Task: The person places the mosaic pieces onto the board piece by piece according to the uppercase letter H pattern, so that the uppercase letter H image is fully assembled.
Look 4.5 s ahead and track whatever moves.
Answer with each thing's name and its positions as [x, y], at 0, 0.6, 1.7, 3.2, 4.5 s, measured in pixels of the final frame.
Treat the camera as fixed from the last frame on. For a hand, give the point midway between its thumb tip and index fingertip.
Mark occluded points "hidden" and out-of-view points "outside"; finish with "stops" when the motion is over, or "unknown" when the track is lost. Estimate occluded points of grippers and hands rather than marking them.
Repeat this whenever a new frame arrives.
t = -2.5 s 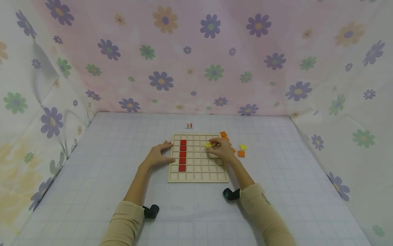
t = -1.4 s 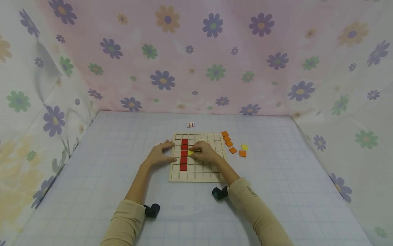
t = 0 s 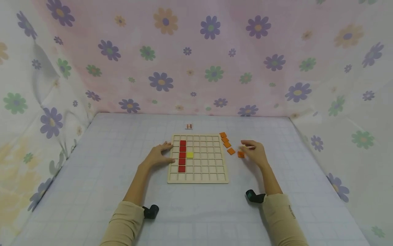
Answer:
yellow square tile: [242, 148] [242, 148] [238, 147] [200, 150] [196, 156]
right hand: [246, 145] [249, 148] [242, 147] [203, 151] [199, 157]

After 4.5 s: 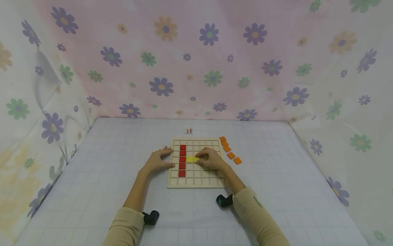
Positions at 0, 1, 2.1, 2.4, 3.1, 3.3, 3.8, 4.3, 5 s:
orange square tile: [223, 139] [223, 139] [224, 139] [223, 139] [211, 143] [208, 144] [204, 147] stops
right hand: [199, 160] [215, 147] [227, 139] [228, 139] [215, 143] [210, 145] stops

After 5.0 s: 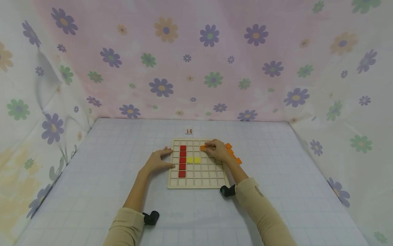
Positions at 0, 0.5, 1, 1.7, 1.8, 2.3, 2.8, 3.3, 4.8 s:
orange square tile: [228, 146] [228, 146] [228, 146] [225, 145] [223, 143] [208, 149] [204, 152] stops
right hand: [208, 147] [230, 143] [233, 147] [230, 145] [227, 145] [212, 151] [208, 153] [206, 154] [237, 151]

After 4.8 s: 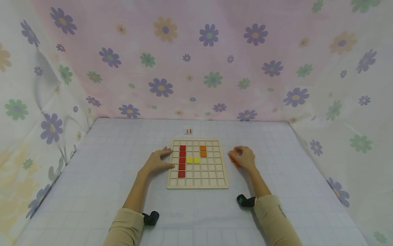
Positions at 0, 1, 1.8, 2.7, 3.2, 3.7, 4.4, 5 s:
orange square tile: [232, 153] [227, 150] [206, 156] [204, 160] stops
right hand: [237, 151] [232, 152] [211, 158] [207, 161] [206, 161] [216, 154] [239, 159] [235, 158]

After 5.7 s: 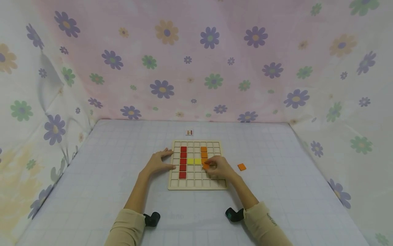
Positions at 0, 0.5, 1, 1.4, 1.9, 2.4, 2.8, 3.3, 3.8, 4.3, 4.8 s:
orange square tile: [242, 167] [242, 167] [242, 167] [242, 167] [242, 167] [241, 165] [235, 164] [217, 165] [208, 168] [207, 169] [206, 171]
right hand: [210, 168] [209, 168] [208, 169] [214, 166] [240, 162] [247, 168] [241, 166] [222, 167] [212, 169] [211, 170] [210, 172]

